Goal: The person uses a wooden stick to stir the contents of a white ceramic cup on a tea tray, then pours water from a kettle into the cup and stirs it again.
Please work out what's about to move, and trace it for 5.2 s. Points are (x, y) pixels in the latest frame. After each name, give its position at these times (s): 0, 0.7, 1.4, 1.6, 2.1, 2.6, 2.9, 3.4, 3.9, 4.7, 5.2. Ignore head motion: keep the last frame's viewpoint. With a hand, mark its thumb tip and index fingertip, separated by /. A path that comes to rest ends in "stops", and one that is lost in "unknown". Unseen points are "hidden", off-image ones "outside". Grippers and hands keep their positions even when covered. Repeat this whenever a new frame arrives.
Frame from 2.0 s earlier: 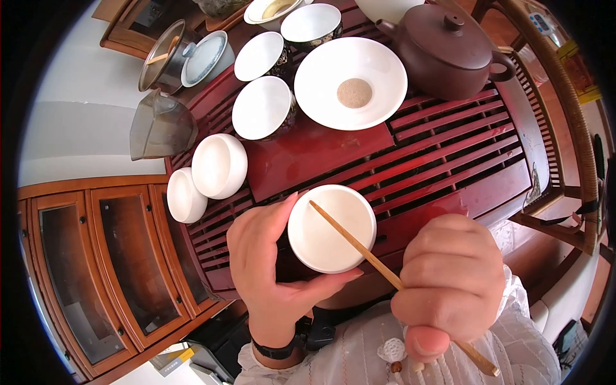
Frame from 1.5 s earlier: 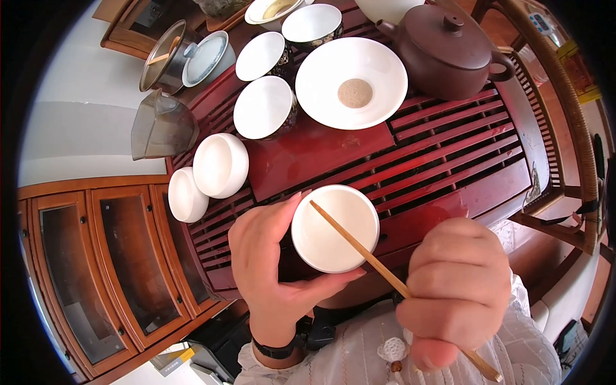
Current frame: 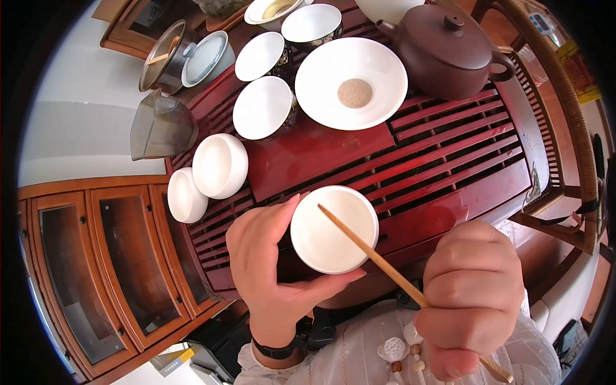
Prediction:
wooden stick: (413, 292) (404, 286) (396, 289) (395, 286) (398, 285) (395, 279) (397, 281) (402, 288) (389, 290) stops
left hand: (354, 264)/(298, 201) (354, 264)/(287, 196) (356, 262)/(291, 198) (357, 264)/(290, 198) (358, 267)/(290, 198) (359, 265)/(290, 198) (358, 266)/(290, 198) (357, 266)/(292, 198) (346, 262)/(286, 197) stops
right hand: (424, 381)/(418, 311) (429, 371)/(408, 304) (404, 373)/(396, 304) (398, 365)/(394, 297) (397, 357)/(393, 296) (399, 358)/(395, 294) (405, 365)/(400, 299) (416, 353)/(403, 301) (397, 379)/(391, 308) (395, 379)/(391, 306) (390, 379)/(389, 306)

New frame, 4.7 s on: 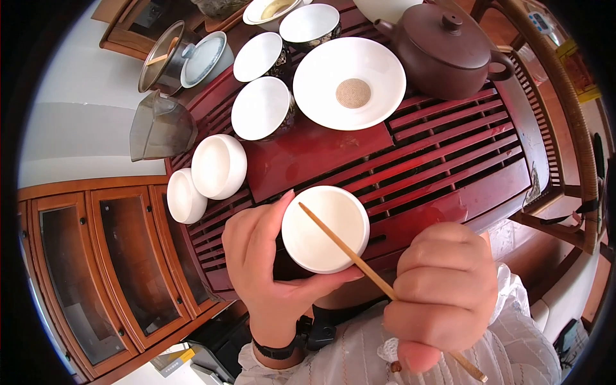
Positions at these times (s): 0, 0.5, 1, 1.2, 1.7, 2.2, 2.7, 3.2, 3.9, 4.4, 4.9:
wooden stick: (389, 291) (389, 290) (389, 292) (387, 294) (387, 294) (391, 291) (395, 289) (394, 288) (391, 283) (397, 286) (401, 287)
right hand: (394, 380)/(390, 307) (389, 380)/(388, 307) (392, 381)/(389, 307) (396, 380)/(389, 309) (386, 378)/(386, 308) (387, 380)/(389, 308) (399, 374)/(393, 306) (386, 376)/(388, 303) (392, 355)/(393, 300) (403, 371)/(401, 303) (408, 365)/(399, 297)

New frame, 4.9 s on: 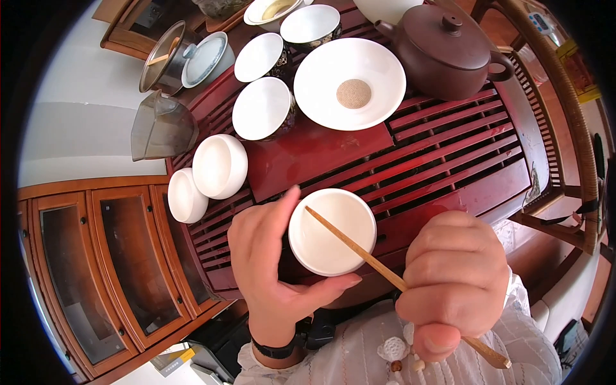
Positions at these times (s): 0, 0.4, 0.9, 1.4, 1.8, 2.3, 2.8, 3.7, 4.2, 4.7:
wooden stick: (401, 285) (389, 291) (392, 287) (391, 289) (391, 290) (393, 291) (393, 293) (382, 300) stops
right hand: (409, 362)/(400, 296) (396, 372)/(392, 306) (392, 373)/(390, 303) (392, 376)/(395, 305) (385, 376)/(389, 308) (390, 375)/(391, 308) (366, 338)/(396, 310) (382, 383)/(386, 316) (386, 373)/(391, 308) (385, 376)/(388, 314)

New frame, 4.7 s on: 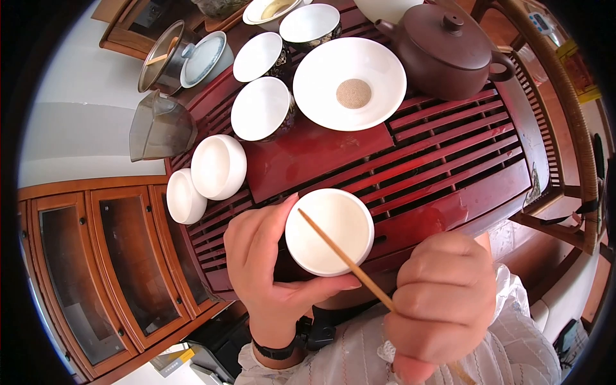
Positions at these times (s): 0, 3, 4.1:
wooden stick: (385, 299) (391, 294) (402, 293)
right hand: (386, 379)/(389, 316) (383, 359)/(390, 304) (400, 384)/(397, 312)

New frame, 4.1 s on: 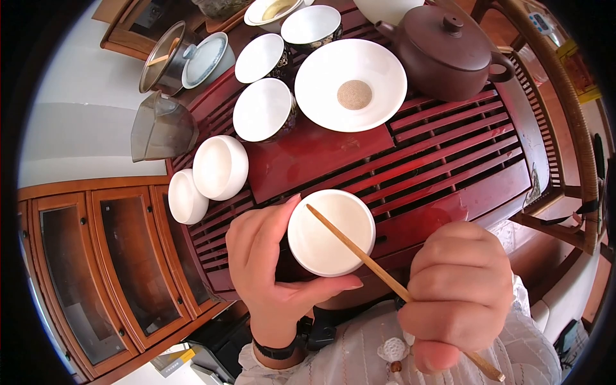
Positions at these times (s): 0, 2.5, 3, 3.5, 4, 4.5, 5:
wooden stick: (402, 292) (391, 294) (391, 292) (392, 292) (394, 291) (389, 283) (392, 275)
right hand: (400, 382)/(398, 311) (389, 379)/(388, 309) (390, 378)/(389, 308) (390, 368)/(391, 304) (399, 368)/(394, 306) (381, 347)/(391, 295) (386, 335)/(395, 285)

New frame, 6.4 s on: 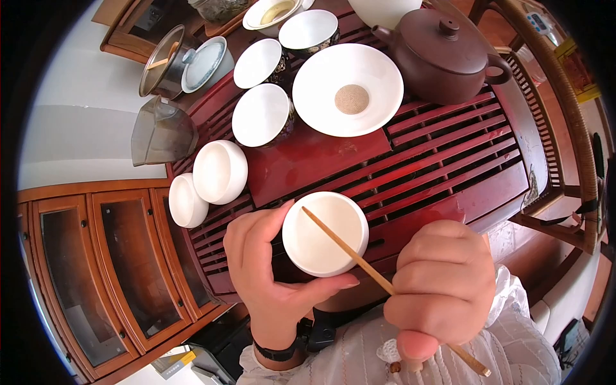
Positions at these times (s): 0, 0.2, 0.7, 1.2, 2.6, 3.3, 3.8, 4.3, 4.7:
right hand: (391, 376)/(389, 308) (392, 376)/(388, 308) (379, 363)/(385, 303) (406, 370)/(397, 307) (393, 377)/(391, 308) (389, 367)/(388, 302) (394, 367)/(392, 303) (403, 372)/(395, 306) (388, 347)/(390, 299)

